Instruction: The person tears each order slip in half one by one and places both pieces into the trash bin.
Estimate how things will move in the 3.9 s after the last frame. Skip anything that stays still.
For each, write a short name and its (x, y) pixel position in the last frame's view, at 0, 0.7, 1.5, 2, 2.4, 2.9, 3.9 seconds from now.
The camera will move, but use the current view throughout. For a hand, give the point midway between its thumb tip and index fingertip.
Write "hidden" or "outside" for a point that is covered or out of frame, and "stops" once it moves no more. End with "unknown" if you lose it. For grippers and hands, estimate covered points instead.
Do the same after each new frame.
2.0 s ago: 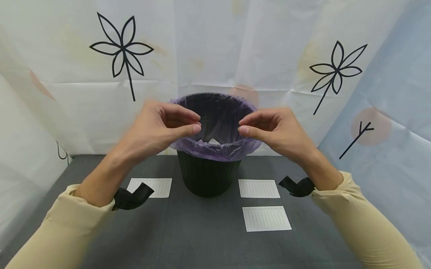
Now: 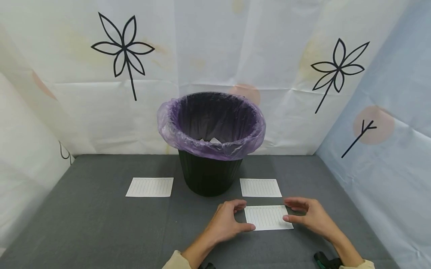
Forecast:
white lined order slip: (268, 217) (267, 217) (268, 217) (268, 217) (268, 219) (261, 215) (219, 208)
left hand: (250, 217) (251, 217) (251, 215) (252, 214) (251, 214) (245, 211) (212, 203)
right hand: (283, 210) (278, 218) (277, 220) (276, 220) (278, 212) (272, 209) (226, 201)

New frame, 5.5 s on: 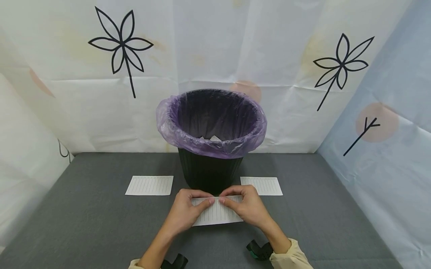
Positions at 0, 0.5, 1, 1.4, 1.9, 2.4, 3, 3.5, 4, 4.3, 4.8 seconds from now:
white lined order slip: (218, 211) (217, 211) (214, 214) (210, 212) (211, 210) (215, 206) (196, 209) (194, 205) (193, 191) (194, 176) (197, 154)
torn half of white order slip: hidden hidden hidden hidden hidden hidden (237, 195) (241, 196) (248, 184) (248, 173) (246, 153)
left hand: (214, 201) (214, 202) (212, 202) (209, 200) (206, 201) (202, 200) (197, 196) (194, 192) (195, 181) (196, 167) (201, 142)
right hand: (217, 200) (217, 201) (217, 203) (218, 201) (221, 200) (227, 196) (239, 187) (244, 187) (249, 176) (249, 164) (247, 145)

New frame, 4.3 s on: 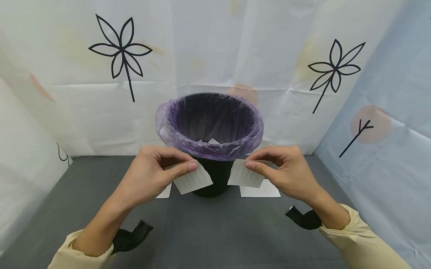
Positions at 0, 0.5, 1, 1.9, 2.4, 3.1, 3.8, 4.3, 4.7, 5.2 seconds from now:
white lined order slip: (193, 178) (195, 156) (199, 126) (201, 89) (202, 91) hidden hidden hidden hidden hidden
torn half of white order slip: (246, 174) (244, 155) (244, 131) (237, 87) (226, 91) (225, 101) (217, 116) hidden hidden hidden
left hand: (195, 168) (200, 144) (204, 110) (207, 71) (208, 74) (208, 84) (206, 83) (200, 86) (193, 95) (189, 122)
right hand: (246, 166) (244, 146) (244, 119) (233, 71) (222, 77) (218, 88) (218, 92) (221, 93) (228, 102) (237, 124)

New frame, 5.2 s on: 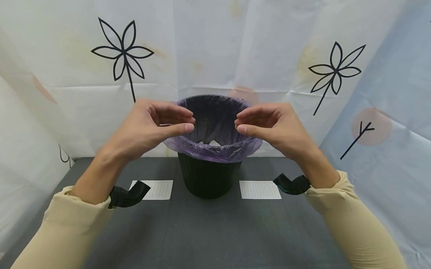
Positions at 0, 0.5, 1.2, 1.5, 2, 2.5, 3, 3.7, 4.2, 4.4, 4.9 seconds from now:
left hand: (191, 124) (190, 147) (189, 175) (189, 184) (194, 198) (193, 203) (162, 192) (134, 188) (135, 192) stops
right hand: (238, 126) (242, 157) (236, 182) (233, 189) (230, 199) (227, 206) (223, 209) (200, 215) (166, 207) (160, 197) (159, 190)

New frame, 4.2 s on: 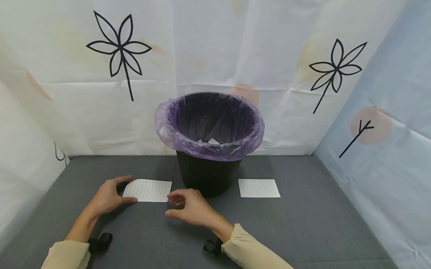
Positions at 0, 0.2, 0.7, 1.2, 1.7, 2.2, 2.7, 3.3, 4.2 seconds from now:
white lined order slip: (147, 191) (146, 192) (144, 193) (144, 196) (146, 199) (155, 205) (175, 210) (204, 212) (217, 217)
left hand: (133, 191) (132, 192) (133, 194) (134, 194) (135, 182) (145, 193) (166, 199) (194, 203) (210, 208)
right hand: (165, 207) (158, 196) (157, 189) (156, 190) (155, 193) (163, 199) (184, 201) (212, 202) (214, 206)

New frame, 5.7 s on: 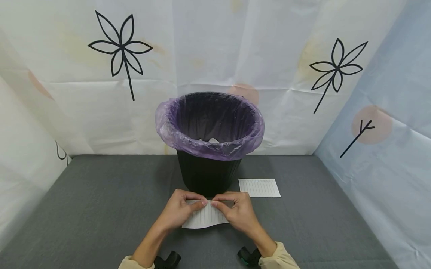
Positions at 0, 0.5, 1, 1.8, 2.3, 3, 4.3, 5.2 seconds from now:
white lined order slip: (207, 215) (208, 213) (210, 209) (188, 207) (181, 200) (168, 160) (195, 88) (202, 101)
torn half of white order slip: hidden hidden hidden (233, 196) (244, 192) (263, 158) (236, 86) (223, 120)
left hand: (207, 204) (204, 202) (199, 200) (190, 194) (184, 186) (172, 143) (201, 69) (206, 77)
right hand: (209, 204) (212, 200) (217, 197) (233, 186) (244, 181) (262, 144) (226, 68) (219, 82)

